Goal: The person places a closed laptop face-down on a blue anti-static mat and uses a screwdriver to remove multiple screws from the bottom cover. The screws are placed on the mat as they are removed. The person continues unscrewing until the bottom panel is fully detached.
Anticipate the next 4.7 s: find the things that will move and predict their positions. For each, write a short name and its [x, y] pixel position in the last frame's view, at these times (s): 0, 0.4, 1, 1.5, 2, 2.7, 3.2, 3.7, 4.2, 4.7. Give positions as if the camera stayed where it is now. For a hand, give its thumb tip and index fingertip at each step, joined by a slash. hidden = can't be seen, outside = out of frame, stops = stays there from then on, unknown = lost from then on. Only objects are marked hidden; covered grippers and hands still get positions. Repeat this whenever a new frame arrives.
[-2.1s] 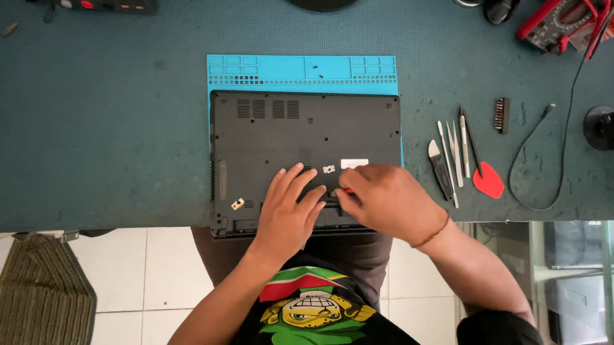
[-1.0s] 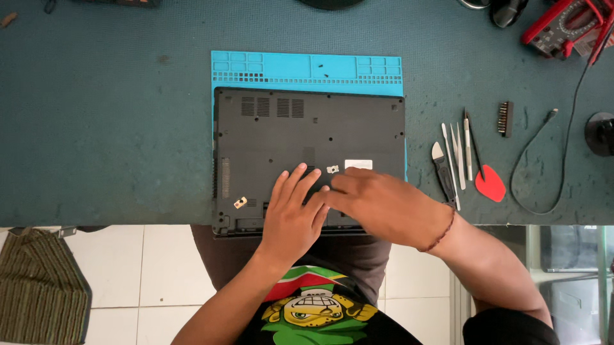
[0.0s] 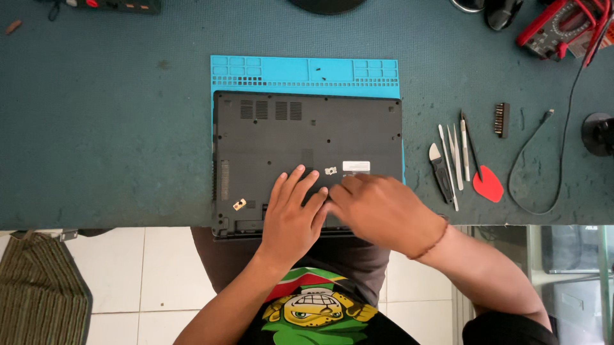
black and red screwdriver with taped shaft: hidden hidden hidden hidden hidden hidden hidden [370, 196] [388, 185] [381, 188]
left hand: [331, 203]/[325, 189] [330, 204]/[325, 192] [328, 202]/[326, 190] [327, 203]/[324, 191] [331, 203]/[326, 190] [328, 201]/[323, 191] [329, 203]/[325, 190] [331, 203]/[326, 191] [333, 204]/[325, 188] [318, 192]/[318, 194]
right hand: [339, 201]/[347, 202] [340, 203]/[338, 204] [341, 192]/[348, 193] [349, 204]/[330, 204] [335, 196]/[348, 193] [334, 194]/[344, 182] [339, 205]/[337, 205] [361, 191]/[362, 191] [390, 174]/[390, 185] [382, 184]/[382, 183]

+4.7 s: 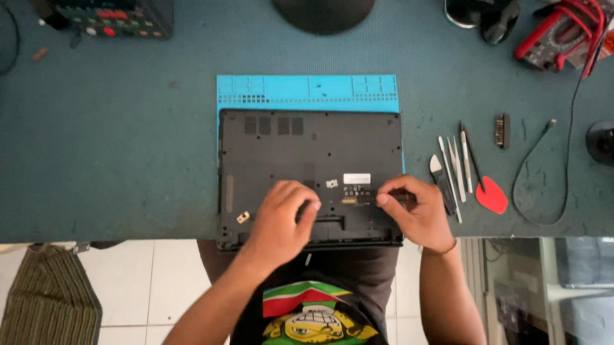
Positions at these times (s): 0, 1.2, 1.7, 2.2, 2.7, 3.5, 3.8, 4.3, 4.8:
black and red screwdriver with taped shaft: [378, 198] [372, 187] [336, 191] [380, 186] [349, 192] hidden hidden hidden hidden
left hand: [316, 203]/[317, 206] [300, 193]/[300, 178] [269, 224]/[263, 205] [234, 228]/[246, 202] [192, 253]/[235, 208] [219, 229]/[221, 202] [231, 236]/[226, 206] stops
right hand: [379, 195]/[380, 194] [368, 190]/[375, 184] [334, 186]/[343, 187] [384, 178]/[393, 183] [350, 185]/[358, 186] [220, 210]/[236, 211] [228, 213]/[228, 213] [230, 218]/[229, 212] [226, 227]/[221, 225]

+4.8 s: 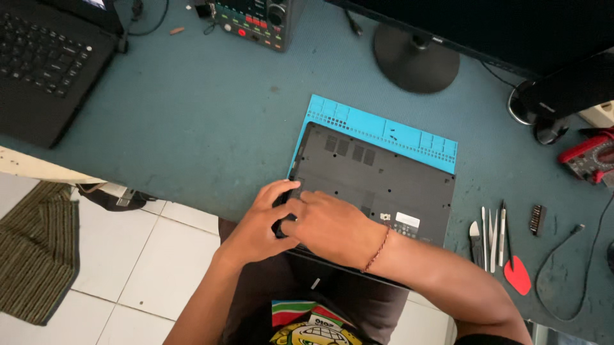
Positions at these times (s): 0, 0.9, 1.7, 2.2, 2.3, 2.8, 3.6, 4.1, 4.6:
left hand: [302, 237]/[301, 213] [305, 238]/[301, 217] [305, 239]/[304, 212] [305, 237]/[302, 217] [304, 238]/[301, 219] [305, 239]/[301, 216] [305, 238]/[305, 204] [304, 239]/[304, 207] [309, 224]/[310, 216]
right hand: [299, 227]/[295, 224] [301, 222]/[303, 211] [303, 229]/[302, 217] [301, 235]/[296, 219] [294, 223]/[302, 215] [302, 229]/[297, 223] [340, 207]/[337, 191] [337, 203]/[334, 186] [352, 210]/[352, 191]

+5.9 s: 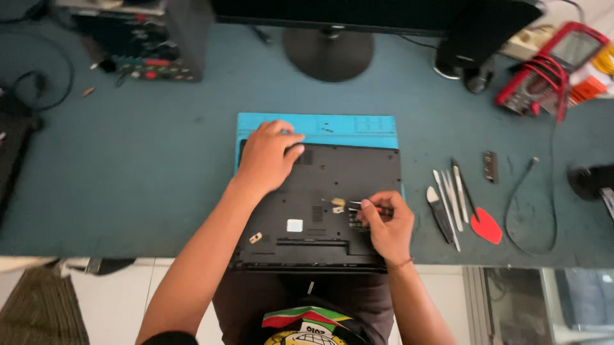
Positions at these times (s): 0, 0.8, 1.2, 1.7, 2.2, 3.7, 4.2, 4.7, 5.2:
black and red screwdriver with taped shaft: [363, 205] [257, 233] [235, 240] hidden hidden [218, 246] hidden hidden hidden
left hand: [300, 150]/[302, 143] [229, 265]/[220, 233] [234, 272]/[224, 240] [227, 272]/[223, 243] [229, 272]/[225, 246] [227, 271]/[225, 244] [230, 272]/[222, 258] [232, 273]/[226, 260] [236, 271]/[228, 255]
right hand: [366, 202]/[371, 202] [253, 235]/[254, 228] [225, 241]/[236, 239] [219, 251]/[229, 249] [217, 253]/[220, 243] [217, 251]/[223, 248] [227, 257]/[235, 254] [222, 264]/[221, 258] [225, 260]/[222, 258]

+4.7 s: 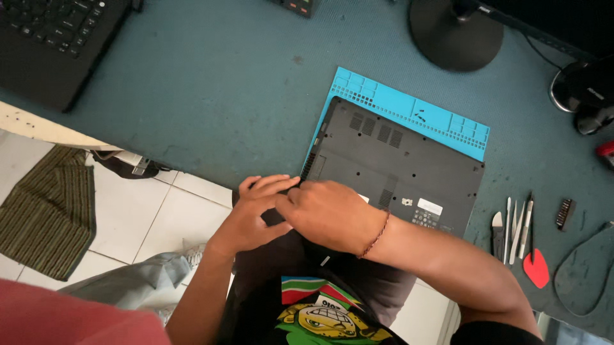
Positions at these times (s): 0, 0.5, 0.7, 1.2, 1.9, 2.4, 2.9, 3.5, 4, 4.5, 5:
black and red screwdriver with taped shaft: hidden hidden hidden hidden hidden hidden hidden hidden hidden [309, 198] [369, 190]
left hand: [297, 225]/[292, 210] [301, 225]/[294, 206] [303, 219]/[293, 205] [301, 225]/[297, 201] [299, 223]/[296, 199] [303, 230]/[296, 209] [301, 218]/[294, 201] [295, 220]/[294, 203] [300, 226]/[292, 202] [298, 226]/[296, 202] [321, 219]/[315, 201]
right hand: [295, 214]/[295, 208] [301, 212]/[298, 209] [291, 217]/[290, 215] [297, 212]/[294, 203] [297, 218]/[291, 207] [304, 210]/[299, 198] [292, 220]/[288, 214] [293, 212]/[294, 207] [294, 219]/[290, 210] [307, 204]/[299, 190] [372, 180]/[374, 174]

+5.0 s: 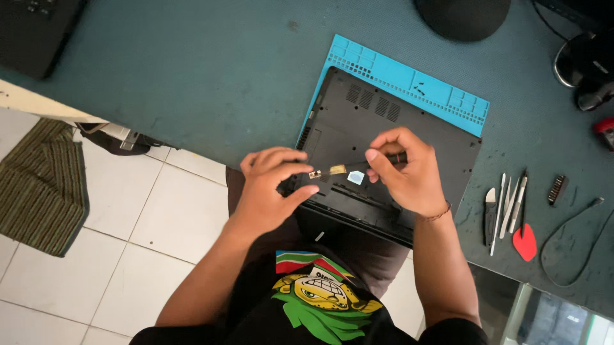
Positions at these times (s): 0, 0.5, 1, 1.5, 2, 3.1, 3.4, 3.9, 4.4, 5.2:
black and red screwdriver with taped shaft: [366, 164] [422, 177] [445, 186] [433, 182] [344, 187] hidden hidden hidden hidden hidden
tiny black screw: [313, 174] [380, 161] hidden hidden hidden hidden hidden hidden hidden hidden
left hand: [317, 192]/[311, 174] [378, 161]/[373, 159] [424, 91]/[421, 91] [399, 112]/[399, 110] [266, 174]/[276, 171] [283, 197]/[279, 193] [281, 197]/[275, 197] [282, 196]/[276, 198] [284, 197]/[279, 192] [283, 198]/[278, 198]
right hand: [370, 153]/[373, 146] [433, 169]/[432, 169] [454, 180]/[452, 182] [439, 181]/[441, 183] [342, 179]/[347, 178] [275, 202]/[274, 206] [260, 208]/[262, 197] [274, 198]/[278, 188] [278, 186]/[275, 185] [288, 199]/[270, 191]

